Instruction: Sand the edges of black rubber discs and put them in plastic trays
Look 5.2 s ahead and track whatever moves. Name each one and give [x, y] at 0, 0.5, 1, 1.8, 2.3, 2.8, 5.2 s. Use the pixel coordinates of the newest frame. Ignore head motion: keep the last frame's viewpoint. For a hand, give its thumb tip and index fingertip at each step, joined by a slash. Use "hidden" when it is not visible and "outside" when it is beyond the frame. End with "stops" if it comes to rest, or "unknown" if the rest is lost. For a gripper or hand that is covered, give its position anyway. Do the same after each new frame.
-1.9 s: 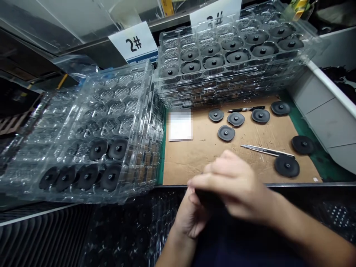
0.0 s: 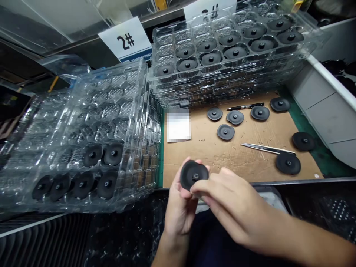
black rubber disc: [195, 177] [205, 179] [207, 183] [198, 176] [191, 204] hidden hidden
cream wedge-shaped sanding sponge: hidden hidden hidden [187, 184] [231, 206] outside hidden
left hand: [199, 187]/[193, 162] [196, 191]/[198, 164] [197, 188]/[205, 165] [191, 181]/[190, 162] [177, 221]/[179, 181] unknown
right hand: [202, 194]/[186, 192] [219, 177]/[206, 171] [206, 170]/[193, 171] [206, 199]/[188, 186] [241, 214]/[226, 205] outside/[274, 260] unknown

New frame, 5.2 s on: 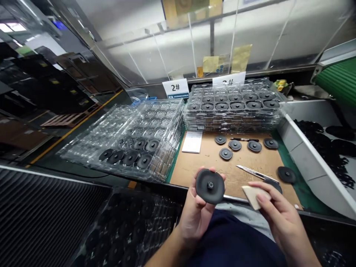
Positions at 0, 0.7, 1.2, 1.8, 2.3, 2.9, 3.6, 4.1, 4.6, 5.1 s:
black rubber disc: [210, 186] [202, 179] [201, 158] [202, 160] [201, 170] [199, 184] [215, 185] [130, 256] outside outside
cream wedge-shaped sanding sponge: hidden [234, 190] [198, 158] [210, 169] [213, 172] [216, 175] stops
left hand: [204, 199]/[203, 170] [195, 185]/[198, 167] [201, 157]/[201, 151] [198, 161]/[200, 154] unknown

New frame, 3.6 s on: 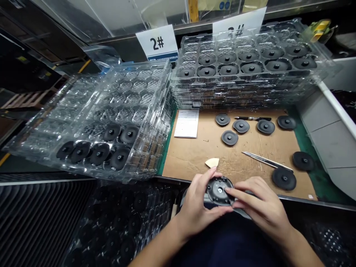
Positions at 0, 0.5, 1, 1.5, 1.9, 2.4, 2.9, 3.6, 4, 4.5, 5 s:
black rubber disc: [220, 191] outside outside outside hidden hidden hidden hidden hidden hidden hidden
black rubber disc: hidden hidden hidden hidden hidden hidden hidden [214, 176] [192, 184] [183, 179] [195, 176]
cream wedge-shaped sanding sponge: [212, 162] [212, 162] [212, 162] [212, 162] [212, 162] [212, 162] [212, 162] [212, 162] [212, 162] [216, 171] hidden
left hand: [227, 207]/[217, 172] [99, 252]/[101, 247] outside outside [195, 220]/[196, 218] [206, 159]/[208, 156] [209, 151]/[211, 146] [204, 157]/[221, 148] [178, 181]/[195, 172] [175, 184]/[182, 167] [192, 195]/[195, 166]
right hand: [237, 203]/[228, 192] [209, 199]/[209, 197] unknown

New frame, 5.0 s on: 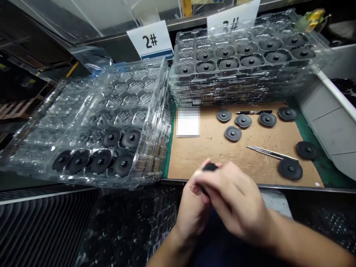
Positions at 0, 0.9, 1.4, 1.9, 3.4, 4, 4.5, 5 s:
black rubber disc: [210, 175] [240, 167] [243, 177] hidden hidden [218, 177] [212, 175] [223, 189]
left hand: [211, 195]/[207, 165] [243, 179]/[231, 152] [245, 186]/[233, 160] [227, 184]/[232, 172] unknown
right hand: [215, 197]/[202, 187] [265, 181]/[252, 165] [263, 184]/[248, 174] [232, 180]/[216, 177] [235, 175]/[222, 173] [237, 172]/[225, 159] [233, 186]/[217, 177] [244, 172]/[237, 166]

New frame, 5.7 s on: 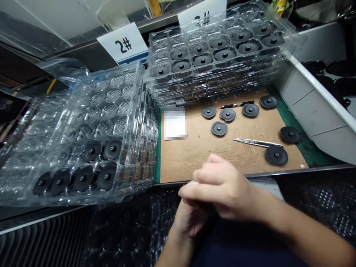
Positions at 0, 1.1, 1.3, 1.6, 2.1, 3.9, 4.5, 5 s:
black rubber disc: hidden [210, 188] [215, 180] [216, 185] [220, 201] [72, 155] stops
black rubber disc: [276, 155] [276, 155] [276, 155] [276, 155] [276, 155] [279, 152] [284, 158] [187, 197]
left hand: [193, 190]/[207, 171] [211, 197]/[192, 164] [221, 196]/[200, 165] [225, 200]/[192, 157] [237, 232]/[203, 161] unknown
right hand: [205, 183]/[191, 186] [228, 165]/[219, 162] [238, 169]/[230, 164] [228, 188]/[217, 176] [233, 212]/[234, 206] [268, 155]/[286, 138] [265, 159]/[287, 142] [199, 174]/[190, 160]

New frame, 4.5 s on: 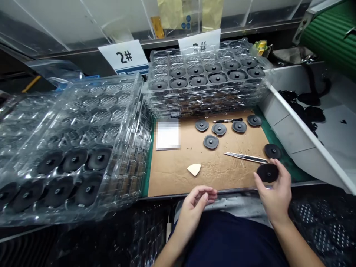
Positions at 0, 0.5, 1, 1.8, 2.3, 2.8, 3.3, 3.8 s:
black rubber disc: [268, 174] [173, 215] [162, 201] [191, 199] [185, 197] [180, 195] [175, 194] [170, 191]
cream wedge-shaped sanding sponge: [194, 170] [194, 170] [198, 177] [178, 178] [190, 174] [199, 171] [206, 168] [161, 200]
left hand: [208, 192]/[214, 189] [162, 219]/[179, 194] [156, 212]/[166, 183] [189, 211]/[188, 170] unknown
right hand: [252, 174]/[270, 159] [190, 189]/[182, 173] [197, 178]/[193, 174] [194, 201]/[180, 191] [202, 194]/[187, 193] [193, 184]/[179, 180] [204, 173]/[198, 169] [178, 209]/[162, 202]

